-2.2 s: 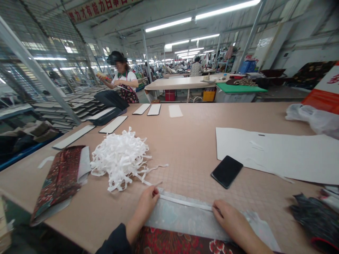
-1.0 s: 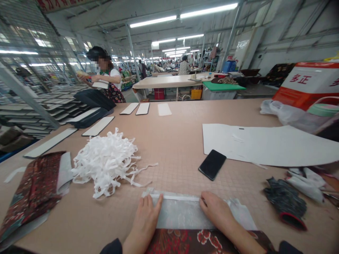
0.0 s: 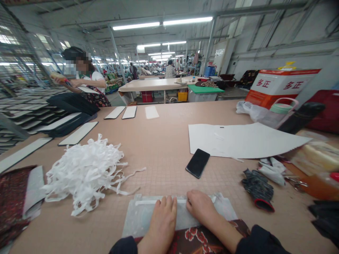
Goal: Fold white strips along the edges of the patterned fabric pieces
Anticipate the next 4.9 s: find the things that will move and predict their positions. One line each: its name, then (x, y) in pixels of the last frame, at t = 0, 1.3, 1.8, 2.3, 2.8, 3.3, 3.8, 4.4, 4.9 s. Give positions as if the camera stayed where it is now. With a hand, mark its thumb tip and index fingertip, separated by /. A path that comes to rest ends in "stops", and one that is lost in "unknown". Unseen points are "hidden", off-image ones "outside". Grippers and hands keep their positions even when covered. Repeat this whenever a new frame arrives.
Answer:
red patterned fabric piece with white backing: (183, 233) (183, 233) (183, 233) (183, 233) (195, 219) (198, 220) (200, 219) (201, 220) (203, 222)
left hand: (167, 211)/(173, 200) (173, 209)/(183, 200) (173, 210)/(182, 200) (142, 205)/(147, 206) (207, 197)/(207, 198) (214, 195)/(212, 193) (217, 195)/(216, 194) stops
right hand: (190, 200)/(189, 201) (221, 196)/(222, 198) (198, 206)/(192, 205) (227, 202)/(219, 203) (226, 199)/(223, 199) (229, 199)/(226, 199) (224, 197)/(219, 186) (225, 199)/(218, 188) (224, 195)/(219, 187)

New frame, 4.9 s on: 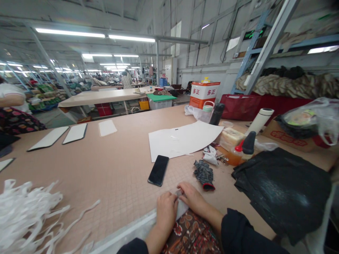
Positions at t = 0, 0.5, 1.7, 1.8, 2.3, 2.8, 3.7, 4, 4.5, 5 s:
red patterned fabric piece with white backing: (174, 235) (177, 235) (177, 239) (177, 240) (172, 239) (171, 238) (166, 246) (155, 253) outside outside
white strip: (146, 220) (146, 221) (147, 220) (147, 220) (144, 221) (144, 221) (136, 227) (122, 236) (109, 246) (118, 240)
left hand: (176, 200)/(178, 201) (176, 205)/(179, 200) (176, 205)/(179, 198) (176, 205)/(179, 197) (170, 203)/(173, 203) (170, 203)/(174, 204) (168, 210)/(170, 209) (155, 219)/(158, 220) (145, 221)/(149, 223) (156, 221)/(159, 220)
right hand: (183, 196)/(178, 191) (180, 193)/(181, 195) (181, 190)/(178, 190) (181, 189)/(178, 190) (184, 199)/(179, 198) (183, 197)/(179, 199) (180, 207)/(174, 208) (179, 210)/(174, 209) (179, 211)/(171, 208) (180, 212)/(171, 208)

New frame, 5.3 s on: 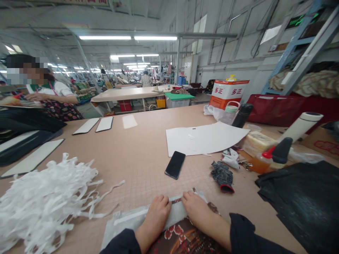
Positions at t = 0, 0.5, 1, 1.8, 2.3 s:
red patterned fabric piece with white backing: (171, 230) (162, 237) (157, 242) outside outside
white strip: (138, 214) (117, 223) hidden hidden hidden
left hand: (169, 209)/(171, 207) (149, 215)/(150, 216) (138, 222)/(139, 221) (126, 227)/(125, 227) (113, 239)/(117, 234)
right hand: (187, 205)/(183, 204) (181, 212)/(175, 208) (175, 215)/(169, 214) (136, 227)/(133, 230) (125, 225)/(122, 232)

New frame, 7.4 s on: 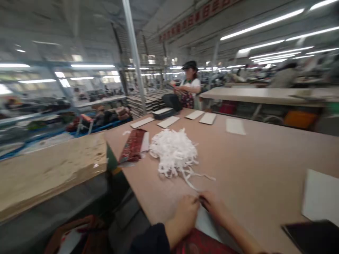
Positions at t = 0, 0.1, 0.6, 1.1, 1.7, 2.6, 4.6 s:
red patterned fabric piece with white backing: (201, 238) (213, 238) (218, 235) (219, 234) (219, 234) outside outside
left hand: (201, 209)/(203, 207) (201, 206)/(203, 206) (199, 205)/(201, 205) (198, 205)/(202, 202) (197, 204)/(203, 200) (200, 201)/(206, 202) (219, 218)/(217, 219)
right hand: (203, 200)/(201, 200) (207, 199)/(203, 200) (205, 195)/(201, 198) (206, 195)/(202, 197) (205, 196)/(202, 195) outside outside

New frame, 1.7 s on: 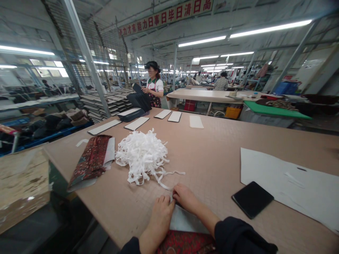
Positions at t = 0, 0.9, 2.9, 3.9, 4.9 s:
red patterned fabric piece with white backing: (188, 236) (208, 248) outside (184, 226) (184, 226)
white strip: hidden hidden hidden (198, 179) (209, 184)
left hand: (170, 207)/(175, 201) (172, 203)/(177, 201) (189, 213)/(188, 215) (167, 179)/(171, 178) (153, 161)/(153, 152)
right hand: (176, 195)/(174, 196) (228, 236)/(220, 235) outside (232, 198)/(231, 200) (258, 200)/(267, 218)

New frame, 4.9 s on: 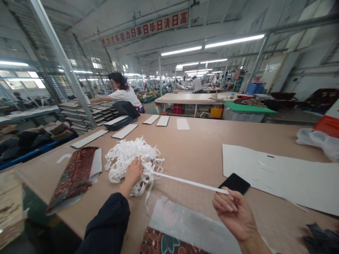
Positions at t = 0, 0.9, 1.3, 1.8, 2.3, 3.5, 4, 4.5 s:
white strip: (191, 183) (184, 168) (179, 162) (165, 173) (218, 161) (196, 209) (200, 212) (200, 214)
left hand: (141, 169)/(141, 160) (140, 179)/(140, 165) (127, 172)/(131, 164) (148, 173)/(151, 162) (163, 176)/(162, 170) (161, 186)/(162, 186) (161, 189)/(161, 188) (163, 193)/(161, 197)
right hand: (229, 190)/(237, 204) (162, 174)/(159, 175) (201, 160)/(199, 161) (180, 175)/(184, 180) (212, 174)/(211, 175) unknown

